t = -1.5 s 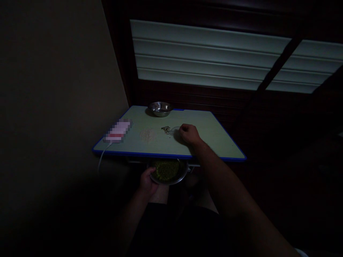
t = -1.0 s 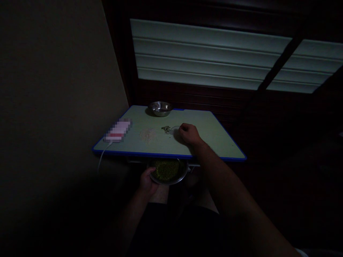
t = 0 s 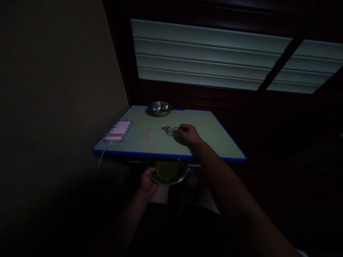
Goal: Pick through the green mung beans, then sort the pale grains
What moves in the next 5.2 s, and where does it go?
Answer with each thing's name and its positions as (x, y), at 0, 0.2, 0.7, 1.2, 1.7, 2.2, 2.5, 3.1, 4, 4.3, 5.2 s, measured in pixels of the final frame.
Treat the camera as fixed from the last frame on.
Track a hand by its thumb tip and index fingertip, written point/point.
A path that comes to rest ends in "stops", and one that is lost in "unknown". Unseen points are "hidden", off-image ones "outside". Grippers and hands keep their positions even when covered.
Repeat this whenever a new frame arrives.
clear plastic scraper: (173, 131) (172, 133) (173, 131) (173, 131) (172, 132) (168, 136) (167, 141) (166, 147) (182, 130) (176, 130) (171, 132)
right hand: (179, 131)/(178, 133) (178, 132)/(178, 134) (178, 131)/(178, 134) (178, 131)/(178, 133) (177, 131)/(177, 134) (173, 135)/(175, 138) (173, 141)/(175, 143) (173, 148)/(173, 150) (184, 132)/(185, 128) (181, 134)/(180, 129) (175, 136)/(175, 132)

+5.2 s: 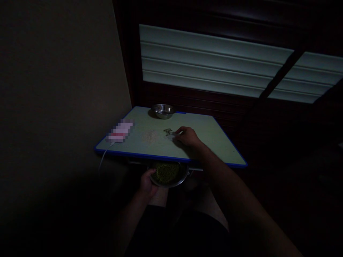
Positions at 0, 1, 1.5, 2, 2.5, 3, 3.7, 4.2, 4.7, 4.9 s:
clear plastic scraper: (172, 135) (173, 138) (170, 138) (164, 133) (161, 132) (176, 131) stops
right hand: (176, 139)/(176, 135) (177, 141)/(177, 142) (172, 142)/(173, 144) (163, 138)/(164, 140) (163, 131)/(165, 133) (178, 129)/(180, 127) (181, 130)/(179, 130) stops

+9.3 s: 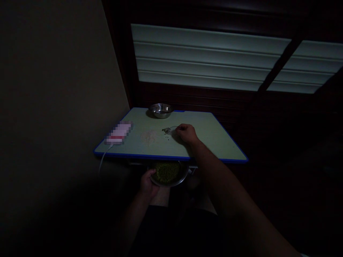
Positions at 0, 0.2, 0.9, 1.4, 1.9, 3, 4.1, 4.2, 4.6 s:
clear plastic scraper: (172, 130) (173, 130) (171, 131) (171, 130) (170, 131) (166, 138) (164, 150) (164, 150) (163, 144)
right hand: (176, 131)/(175, 132) (177, 130)/(176, 131) (175, 131)/(174, 131) (175, 131)/(174, 131) (174, 132)/(174, 133) (170, 141)/(169, 135) (169, 152)/(169, 145) (169, 153)/(168, 146) (169, 147)/(169, 144)

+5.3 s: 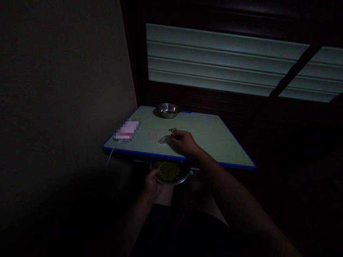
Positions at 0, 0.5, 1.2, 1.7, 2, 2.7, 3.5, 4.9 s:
clear plastic scraper: (165, 139) (165, 142) (167, 148) (180, 130) (183, 127) (181, 129) (179, 132) (181, 132)
right hand: (170, 139)/(170, 140) (170, 141)/(171, 142) (172, 149)/(176, 150) (182, 131)/(184, 133) (187, 128)/(185, 127) (185, 130)/(182, 129) (185, 131)/(182, 131) (187, 131)/(185, 132)

